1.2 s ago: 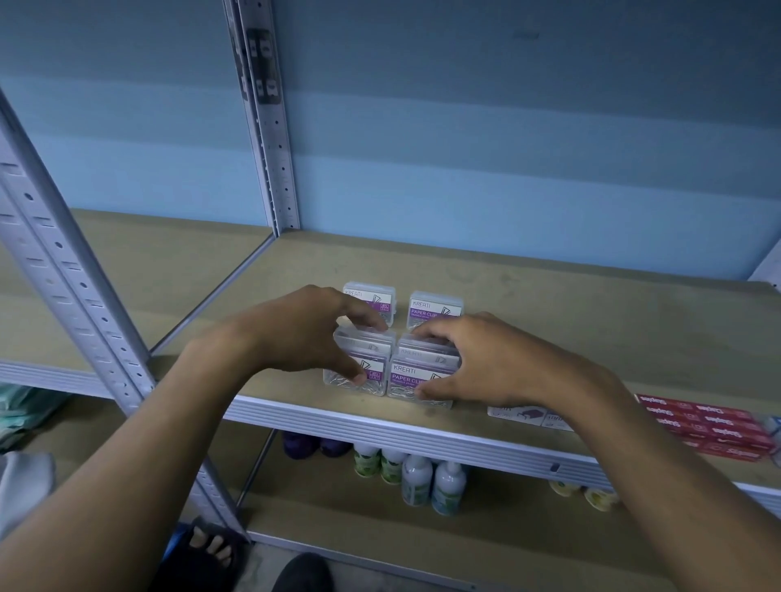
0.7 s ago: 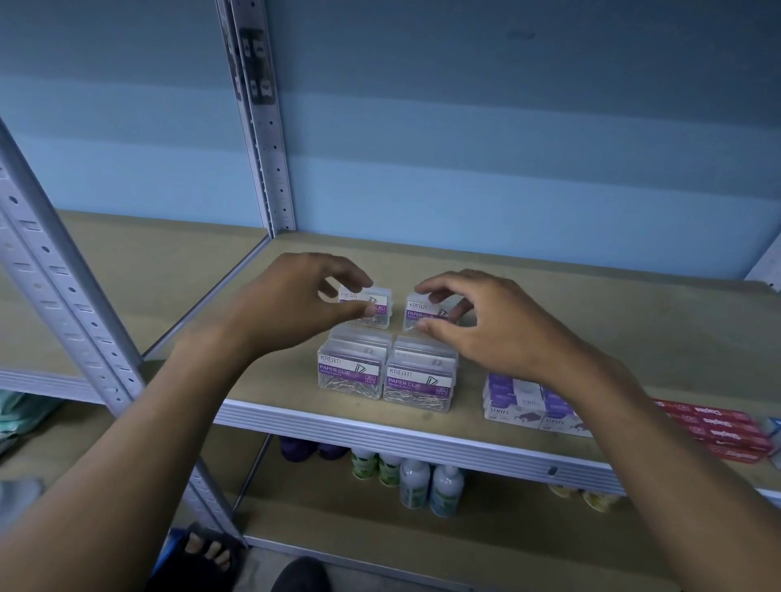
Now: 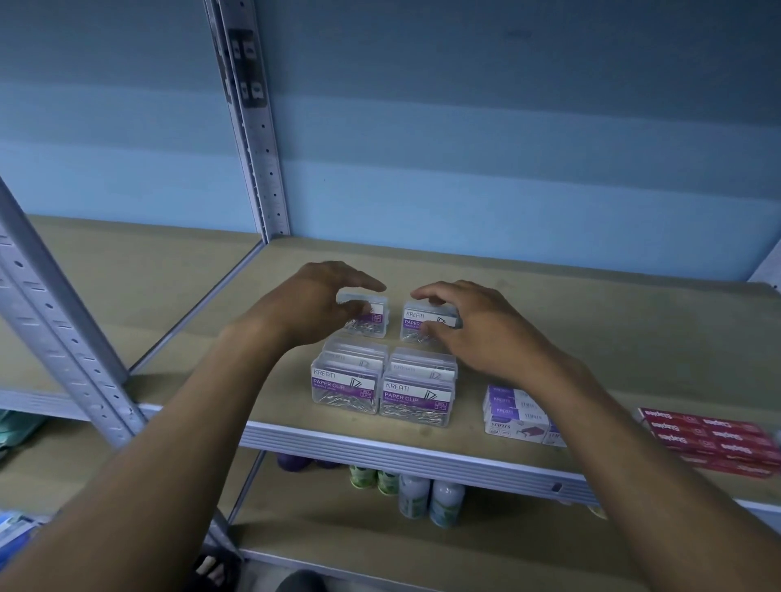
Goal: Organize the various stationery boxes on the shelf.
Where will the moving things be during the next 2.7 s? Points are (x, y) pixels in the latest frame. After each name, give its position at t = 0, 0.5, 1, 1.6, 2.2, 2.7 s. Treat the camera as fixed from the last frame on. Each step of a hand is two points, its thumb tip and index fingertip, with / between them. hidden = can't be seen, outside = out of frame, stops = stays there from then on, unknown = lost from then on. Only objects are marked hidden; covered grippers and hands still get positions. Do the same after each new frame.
clear paper clip box with purple label: (364, 314) (363, 314) (364, 320) (365, 343) stops
clear paper clip box with purple label: (428, 321) (429, 322) (426, 327) (425, 347) stops
left hand: (368, 302)/(385, 284) (357, 302)/(379, 289) (364, 308)/(391, 296) (370, 328)/(384, 325) (359, 400)/(387, 323) (362, 394)/(387, 324)
right hand: (425, 322)/(415, 293) (438, 317)/(416, 298) (434, 321)/(413, 299) (422, 336)/(409, 326) (415, 425)/(400, 326) (416, 417)/(402, 325)

